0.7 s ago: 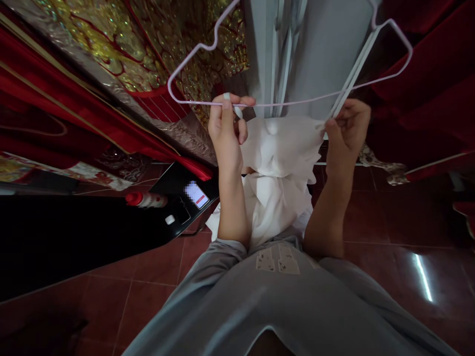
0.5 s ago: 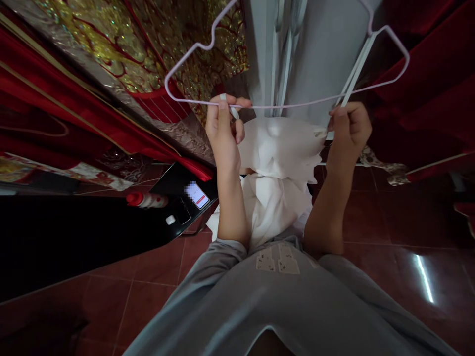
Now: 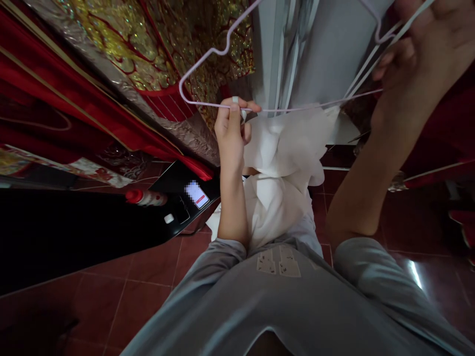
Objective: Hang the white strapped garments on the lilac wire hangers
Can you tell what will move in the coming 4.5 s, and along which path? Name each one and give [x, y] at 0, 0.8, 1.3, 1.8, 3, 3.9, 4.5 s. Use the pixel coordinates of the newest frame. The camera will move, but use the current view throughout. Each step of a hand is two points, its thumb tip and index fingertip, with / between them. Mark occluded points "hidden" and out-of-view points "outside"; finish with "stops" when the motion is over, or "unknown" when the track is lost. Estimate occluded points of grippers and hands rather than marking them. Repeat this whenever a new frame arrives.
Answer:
lilac wire hanger: [298, 109] [294, 113] [310, 113] [313, 115] [304, 109] [306, 107] [311, 105]
left hand: [233, 95]/[243, 108] [226, 104]/[231, 102] [185, 108]/[187, 109] [244, 84]/[240, 75] [229, 106]/[239, 113] [231, 106]/[241, 112] [235, 116]/[247, 116]
right hand: [415, 28]/outside [309, 108]/[317, 94] [326, 110]/[341, 84] [323, 117]/[340, 89] [426, 56]/[429, 52] unknown

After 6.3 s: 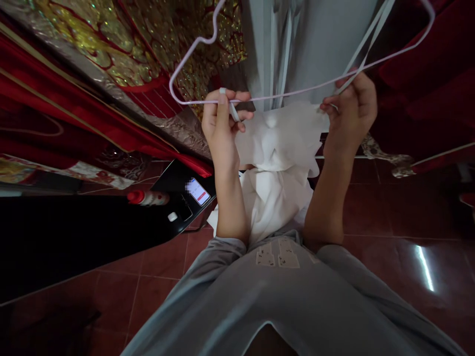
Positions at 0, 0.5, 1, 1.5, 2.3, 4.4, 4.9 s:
lilac wire hanger: [298, 92] [301, 91] [302, 91] [300, 91] [316, 91] [303, 90] [302, 90]
left hand: [220, 93]/[232, 98] [223, 94]/[234, 99] [220, 94]/[231, 100] [223, 93]/[234, 101] [188, 116]/[186, 104] [217, 94]/[231, 89] [221, 94]/[235, 93]
right hand: [343, 101]/[350, 79] [365, 73]/[357, 82] [373, 54]/[368, 39] unknown

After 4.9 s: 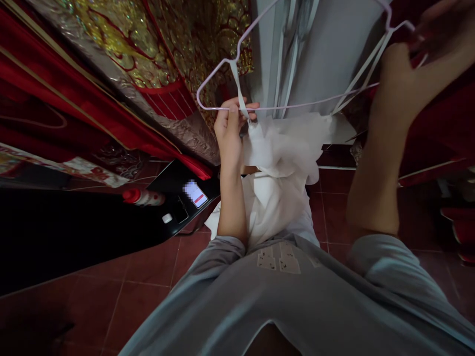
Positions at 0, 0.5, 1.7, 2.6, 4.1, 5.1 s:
lilac wire hanger: [306, 105] [304, 110] [299, 106] [296, 106] [299, 107] [305, 108]
left hand: [232, 102]/[246, 103] [241, 117]/[246, 118] [245, 100]/[253, 99] [248, 99]/[249, 100] [248, 101]/[253, 100] [195, 81]/[194, 67]
right hand: [397, 52]/[417, 30] [297, 109]/[294, 120] [288, 123]/[293, 109] [351, 96]/[349, 108] unknown

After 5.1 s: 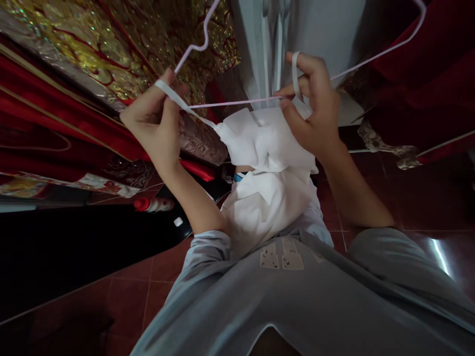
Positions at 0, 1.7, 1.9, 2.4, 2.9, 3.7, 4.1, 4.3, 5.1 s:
lilac wire hanger: [293, 94] [286, 92] [288, 93] [289, 93] [288, 97] [287, 98] [275, 101] [267, 97] [274, 96]
left hand: [174, 83]/[169, 68] [188, 93]/[203, 99] [188, 93]/[203, 100] [195, 96]/[211, 104] unknown

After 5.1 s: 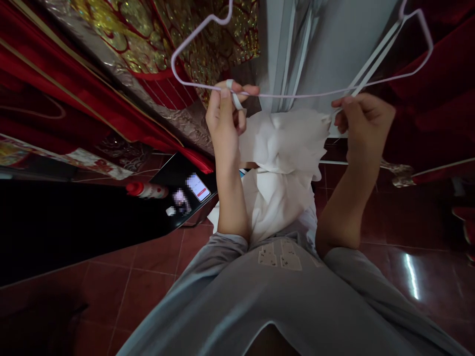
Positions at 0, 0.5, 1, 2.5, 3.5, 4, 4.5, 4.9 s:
lilac wire hanger: [298, 96] [308, 98] [307, 97] [315, 99] [312, 93] [311, 96] [309, 94] [315, 97]
white strapped garment: [279, 154] [285, 151] [286, 153] [284, 152] [285, 155] [290, 152] [287, 154] [284, 154]
left hand: [223, 87]/[242, 94] [220, 82]/[238, 94] [226, 87]/[244, 96] [216, 71]/[211, 26] [217, 88]/[232, 90] [216, 74]/[230, 93] [217, 82]/[234, 91] [232, 97]/[248, 96]

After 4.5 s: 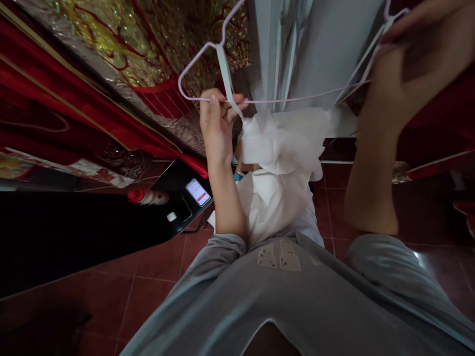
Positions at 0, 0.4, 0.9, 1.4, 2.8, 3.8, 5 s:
lilac wire hanger: [295, 99] [301, 101] [298, 106] [277, 106] [290, 102] [307, 99] [311, 93]
left hand: [209, 92]/[225, 100] [224, 105]/[239, 103] [165, 25]/[216, 28] [204, 95]/[223, 86] [239, 95]/[249, 94] [197, 118]/[187, 94] [215, 95]/[217, 97]

